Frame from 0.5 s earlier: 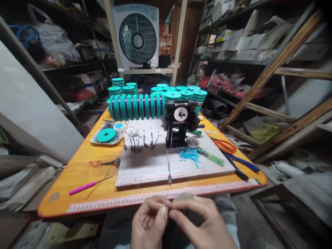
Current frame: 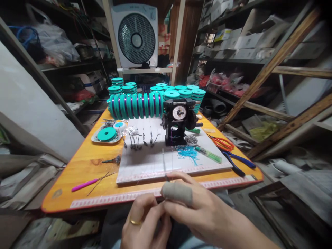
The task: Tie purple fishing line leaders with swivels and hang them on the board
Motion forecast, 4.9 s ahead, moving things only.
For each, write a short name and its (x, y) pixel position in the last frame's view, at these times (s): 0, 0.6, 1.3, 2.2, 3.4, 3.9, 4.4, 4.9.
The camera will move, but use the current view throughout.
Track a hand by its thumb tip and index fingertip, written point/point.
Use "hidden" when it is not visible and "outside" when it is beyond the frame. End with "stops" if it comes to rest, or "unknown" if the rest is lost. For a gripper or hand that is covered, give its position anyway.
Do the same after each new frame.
purple fishing line with sinker: (165, 169) (154, 175) (174, 176) (173, 154) (173, 154) (176, 171) (172, 176) (174, 153)
small metal swivel: (163, 201) (162, 202) (181, 205) hidden hidden hidden (170, 206) (172, 206)
right hand: (170, 207)/(168, 218) (181, 195)/(171, 193) (200, 215)/(186, 208) (173, 187)/(165, 194) (174, 189)/(167, 192) (172, 208)/(177, 213) (179, 213)/(180, 221) (169, 184)/(167, 193)

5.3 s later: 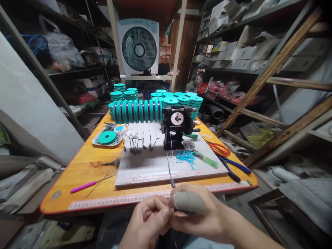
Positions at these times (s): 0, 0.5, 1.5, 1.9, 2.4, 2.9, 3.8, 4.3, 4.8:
purple fishing line with sinker: (172, 179) (171, 159) (170, 178) (172, 159) (171, 179) (171, 161) (171, 177) (173, 176) (175, 177)
small metal swivel: (170, 209) (169, 209) (167, 209) (168, 210) (169, 210) hidden hidden (165, 200) (167, 203)
left hand: (169, 209)/(165, 221) (166, 212)/(172, 219) (167, 209)/(163, 219) (164, 210)/(172, 216) (168, 208)/(166, 221) (164, 212)/(173, 217) (162, 198)/(162, 207) (162, 185)/(163, 185) (166, 192)/(169, 206)
right hand: (174, 218)/(179, 219) (167, 189)/(164, 194) (175, 215)/(171, 218) (167, 191)/(164, 200) (174, 217)/(176, 222) (169, 192)/(165, 201) (175, 204)/(167, 210) (177, 203)/(169, 201) (180, 206)/(170, 201)

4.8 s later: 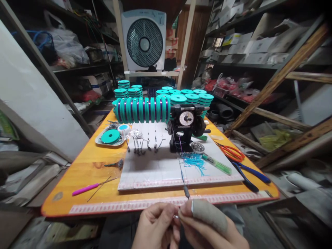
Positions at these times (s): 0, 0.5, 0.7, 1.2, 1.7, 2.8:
purple fishing line with sinker: (185, 186) (182, 182) (181, 179) (182, 180) (181, 180) (185, 181)
small metal swivel: (176, 216) (175, 207) (175, 205) (175, 205) (174, 207) (177, 208)
left hand: (175, 205)/(178, 219) (176, 200)/(174, 201) (179, 207)/(177, 209) (177, 208)/(177, 208) (177, 210)/(177, 211) (154, 209)/(165, 211)
right hand: (193, 224)/(180, 216) (187, 211)/(179, 210) (184, 208)/(179, 206) (186, 209)/(179, 208) (186, 210)/(178, 209) (188, 215)/(178, 209)

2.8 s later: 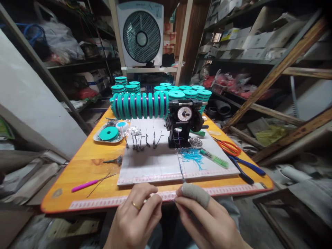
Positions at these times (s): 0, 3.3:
purple fishing line with sinker: (183, 175) (164, 175)
small metal swivel: (175, 200) (160, 197)
right hand: (186, 206)/(176, 201) (163, 199)/(160, 200)

